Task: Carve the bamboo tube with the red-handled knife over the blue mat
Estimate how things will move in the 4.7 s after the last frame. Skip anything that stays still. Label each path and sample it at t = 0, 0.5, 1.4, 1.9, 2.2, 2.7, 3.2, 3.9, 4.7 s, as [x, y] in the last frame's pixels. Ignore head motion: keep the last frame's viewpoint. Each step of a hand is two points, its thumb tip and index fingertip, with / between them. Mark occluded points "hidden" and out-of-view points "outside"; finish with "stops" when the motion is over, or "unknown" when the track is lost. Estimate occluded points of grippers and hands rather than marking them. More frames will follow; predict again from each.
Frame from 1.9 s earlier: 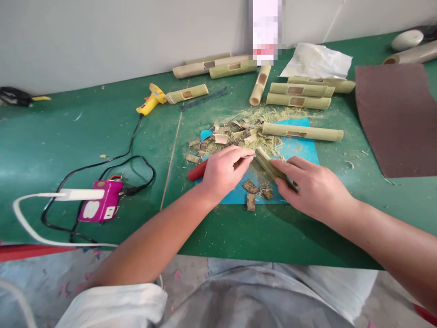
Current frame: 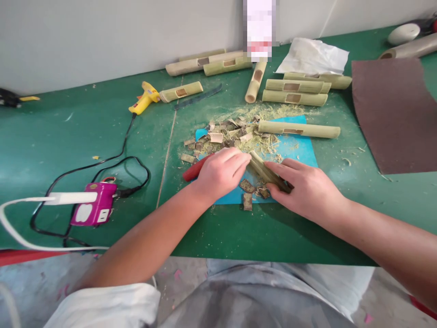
left hand: [248, 162]/[251, 163] [252, 166]/[255, 165] [246, 166]/[248, 169] [247, 167]/[249, 169] [249, 169]/[250, 170] [248, 167]/[248, 171] [251, 170]/[251, 172] [253, 172]/[254, 171] [251, 168]/[251, 170]

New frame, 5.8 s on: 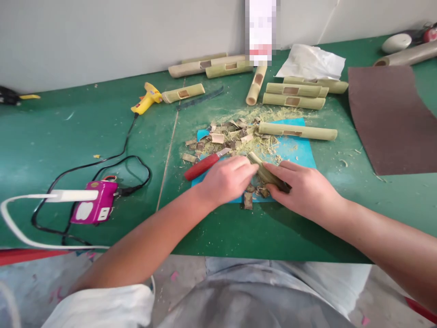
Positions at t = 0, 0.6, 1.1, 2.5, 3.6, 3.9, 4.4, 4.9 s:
small dark sandpaper scrap: hidden hidden hidden hidden [230, 167] [228, 183] hidden hidden
left hand: [252, 169]/[254, 168] [248, 159]/[251, 157] [249, 160]/[254, 154] [248, 161]/[252, 155] [244, 163]/[250, 161] [246, 178]/[252, 177] [246, 183]/[253, 180] [249, 186]/[251, 184]
right hand: [273, 183]/[263, 167] [271, 184]/[264, 167] [274, 180]/[264, 167] [271, 180]/[266, 166] [284, 175]/[271, 167] [273, 179]/[268, 169] stops

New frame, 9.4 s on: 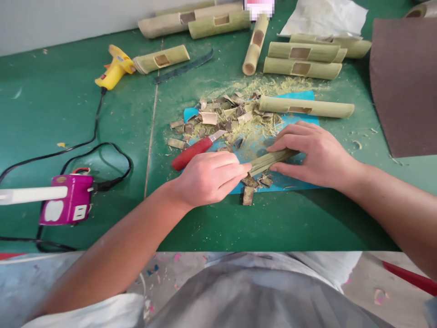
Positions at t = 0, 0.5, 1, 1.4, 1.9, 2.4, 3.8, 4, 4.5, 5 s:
left hand: [248, 172]/[254, 169] [251, 172]/[254, 169] [250, 173]/[254, 169] [255, 171]/[256, 168] [259, 166]/[259, 164] [255, 167]/[259, 164] [251, 162]/[257, 162] [252, 163]/[256, 160] [247, 163]/[249, 167] [249, 165]/[251, 165]

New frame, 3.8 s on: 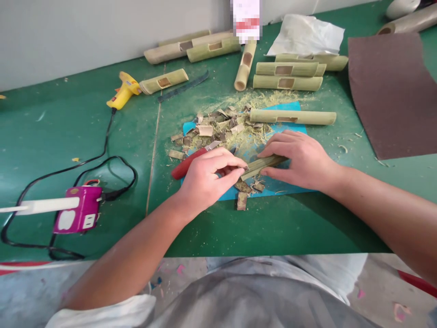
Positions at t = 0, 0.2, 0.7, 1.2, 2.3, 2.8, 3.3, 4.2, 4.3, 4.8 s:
small dark sandpaper scrap: [227, 170] [229, 169] [228, 175] [230, 174] [230, 172] [235, 171] [235, 182] hidden hidden hidden
left hand: [241, 170]/[247, 169] [242, 170]/[247, 168] [238, 171]/[240, 174] [240, 172]/[241, 172] [238, 169]/[243, 171] [241, 167]/[246, 168] [246, 171]/[251, 172] [245, 170]/[249, 174] [246, 169]/[249, 173] [251, 169]/[252, 175]

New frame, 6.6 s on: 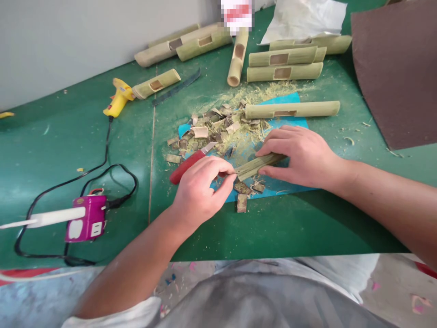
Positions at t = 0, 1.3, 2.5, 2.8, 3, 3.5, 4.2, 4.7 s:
small dark sandpaper scrap: [222, 177] [225, 188] hidden hidden hidden hidden hidden hidden
left hand: [231, 172]/[233, 177] [234, 174]/[239, 179] [236, 171]/[240, 179] [238, 170]/[241, 179] [239, 168]/[241, 179] [237, 168]/[240, 178] [240, 168]/[243, 178] [241, 165]/[243, 177]

